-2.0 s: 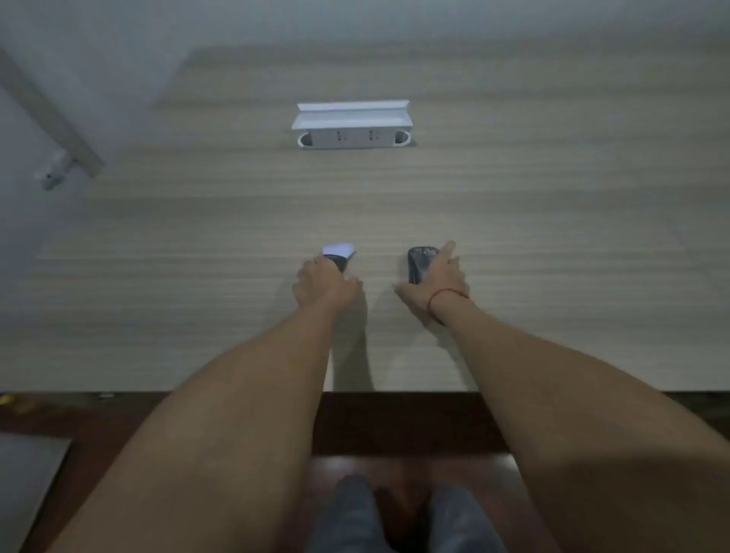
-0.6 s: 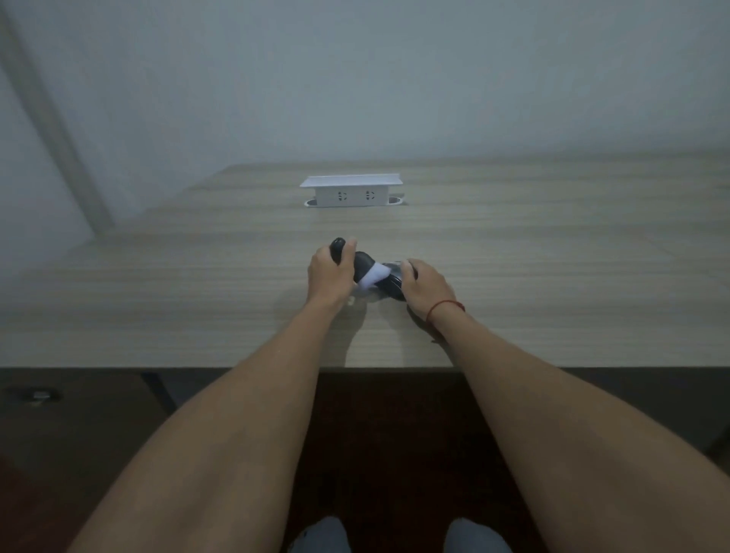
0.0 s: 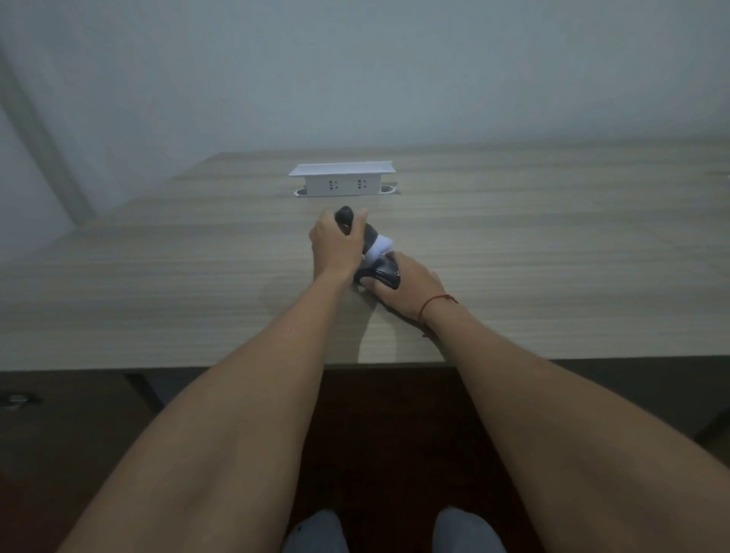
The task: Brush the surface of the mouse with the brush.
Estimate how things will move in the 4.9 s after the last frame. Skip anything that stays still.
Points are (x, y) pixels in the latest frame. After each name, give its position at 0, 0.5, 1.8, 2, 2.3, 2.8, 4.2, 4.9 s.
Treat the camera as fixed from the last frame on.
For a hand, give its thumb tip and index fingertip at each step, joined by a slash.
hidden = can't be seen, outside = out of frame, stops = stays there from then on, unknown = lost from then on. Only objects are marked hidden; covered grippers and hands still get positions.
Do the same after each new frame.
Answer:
black brush with white bristles: (366, 235) (353, 253) (360, 243) (346, 258) (361, 253) (348, 253) (358, 252) (351, 257)
left hand: (360, 210)/(346, 223) (345, 228)/(331, 239) (354, 219)/(344, 231) (341, 232)/(326, 243) (355, 226)/(340, 239) (338, 228)/(328, 243) (348, 226)/(338, 237) (346, 232)/(329, 238)
right hand: (360, 282)/(375, 267) (364, 285)/(384, 263) (397, 252)/(399, 262) (397, 252)/(396, 265) (401, 255)/(403, 256) (385, 254)/(375, 255) (401, 258)/(400, 254) (404, 256)/(416, 253)

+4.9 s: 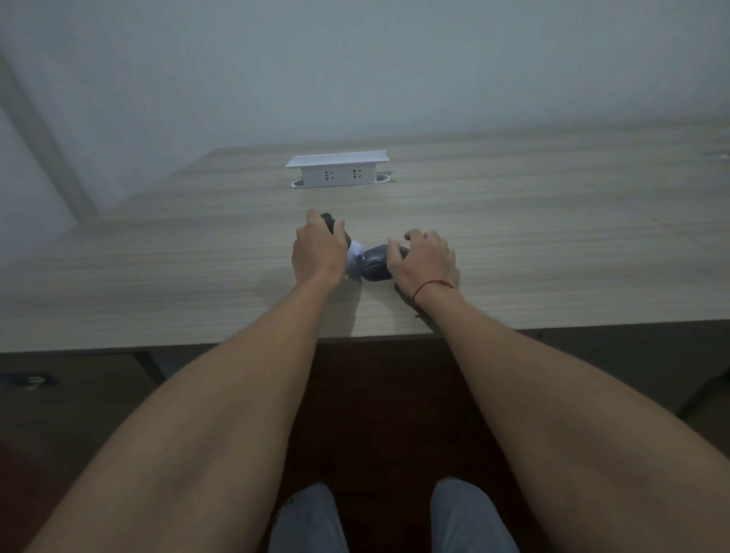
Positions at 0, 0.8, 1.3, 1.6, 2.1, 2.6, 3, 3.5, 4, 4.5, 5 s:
black brush with white bristles: (343, 241) (344, 238) (369, 224) (342, 241) (357, 239) (347, 245) (364, 247) (359, 250) (369, 248) (366, 243) (373, 254)
black computer mouse: (381, 262) (382, 259) (386, 258) (382, 256) (387, 257) (384, 257) (394, 261) (391, 259) (394, 254) stops
left hand: (338, 216)/(323, 223) (338, 212)/(323, 221) (363, 202)/(350, 211) (334, 216)/(321, 224) (349, 215)/(335, 222) (341, 223)/(326, 228) (360, 221)/(345, 233) (351, 225)/(336, 232) (356, 226)/(342, 232) (350, 225)/(340, 232) (363, 232)/(354, 243)
right hand: (395, 239)/(407, 236) (367, 272)/(384, 253) (361, 271)/(383, 254) (365, 271)/(388, 249) (368, 271)/(391, 249) (381, 247)/(397, 243) (384, 238)/(401, 248) (388, 245)/(396, 233) (396, 240)/(398, 237) (397, 240)/(401, 237) (403, 238)/(408, 234)

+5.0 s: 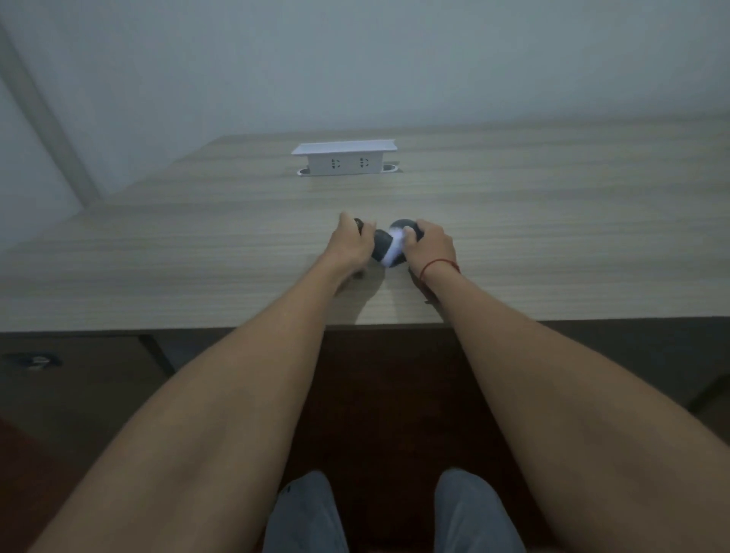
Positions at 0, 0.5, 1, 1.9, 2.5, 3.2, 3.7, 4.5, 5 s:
black brush with white bristles: (379, 243) (371, 246) (358, 237) (350, 218) (375, 217) (357, 229) (354, 233) (364, 239) (376, 245)
black computer mouse: (404, 241) (401, 240) (402, 235) (383, 243) (385, 241) (391, 242) (395, 246) (392, 244) (398, 245)
left hand: (369, 220)/(360, 232) (368, 219)/(353, 226) (345, 213)/(334, 220) (337, 186)/(332, 203) (372, 189)/(360, 196) (358, 198)/(344, 204) (346, 203)/(331, 214) (355, 212)/(350, 228) (368, 220)/(363, 238)
right hand: (410, 227)/(415, 224) (413, 225)/(414, 223) (378, 236)/(421, 220) (370, 259)/(399, 219) (371, 253)/(379, 237) (372, 249)/(395, 239) (404, 227)/(404, 236) (407, 223)/(405, 236) (411, 224)/(409, 238)

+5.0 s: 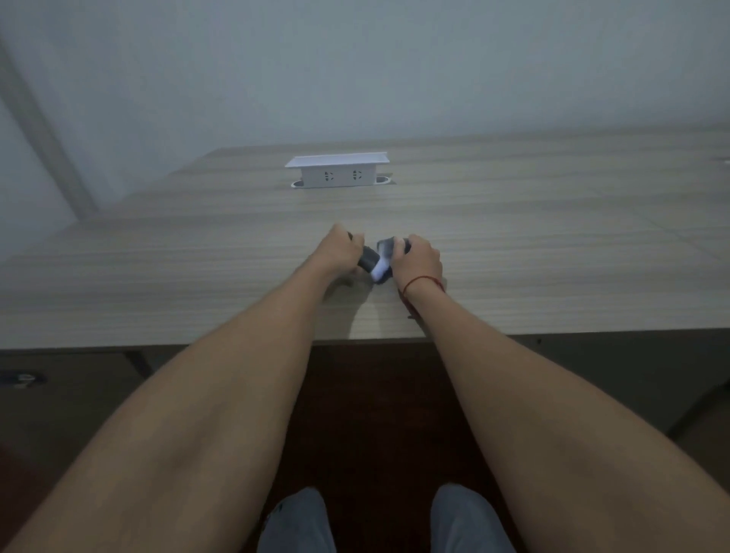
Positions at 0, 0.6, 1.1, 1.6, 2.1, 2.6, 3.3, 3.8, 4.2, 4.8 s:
black brush with white bristles: (367, 258) (357, 255) (345, 242) (342, 232) (343, 243) (334, 246) (347, 252) (352, 244) (355, 249) (362, 250)
black computer mouse: (389, 258) (385, 257) (380, 256) (375, 257) (374, 259) (371, 261) (385, 259) stops
left hand: (358, 233)/(354, 251) (349, 231)/(345, 249) (337, 213)/(323, 220) (334, 211)/(324, 222) (339, 218)/(326, 225) (325, 219)/(310, 225) (340, 226)/(323, 231) (334, 226)/(323, 234) (335, 229)/(325, 237) (344, 229)/(333, 234)
right hand: (401, 237)/(400, 251) (396, 239)/(393, 255) (367, 270)/(385, 244) (361, 272)/(385, 241) (357, 278)/(381, 245) (358, 278)/(395, 233) (401, 239)/(395, 257) (398, 236)/(398, 251) stops

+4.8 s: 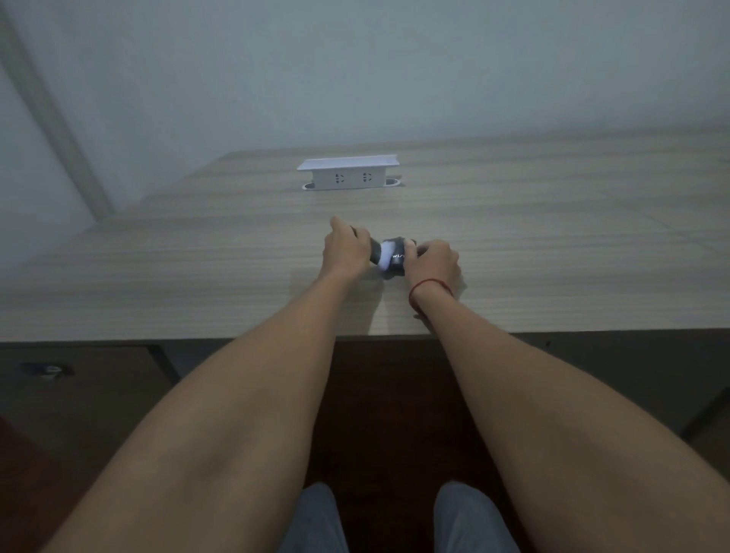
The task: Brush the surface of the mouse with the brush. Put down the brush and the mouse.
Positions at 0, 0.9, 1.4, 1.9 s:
black brush with white bristles: (373, 250) (348, 260) (349, 251) (349, 251)
left hand: (356, 229)/(345, 235) (343, 256)/(320, 258) (355, 252)/(336, 261) (368, 250)/(337, 259)
right hand: (411, 237)/(412, 254) (417, 234)/(432, 240) (394, 253)/(409, 239) (390, 253)/(426, 239)

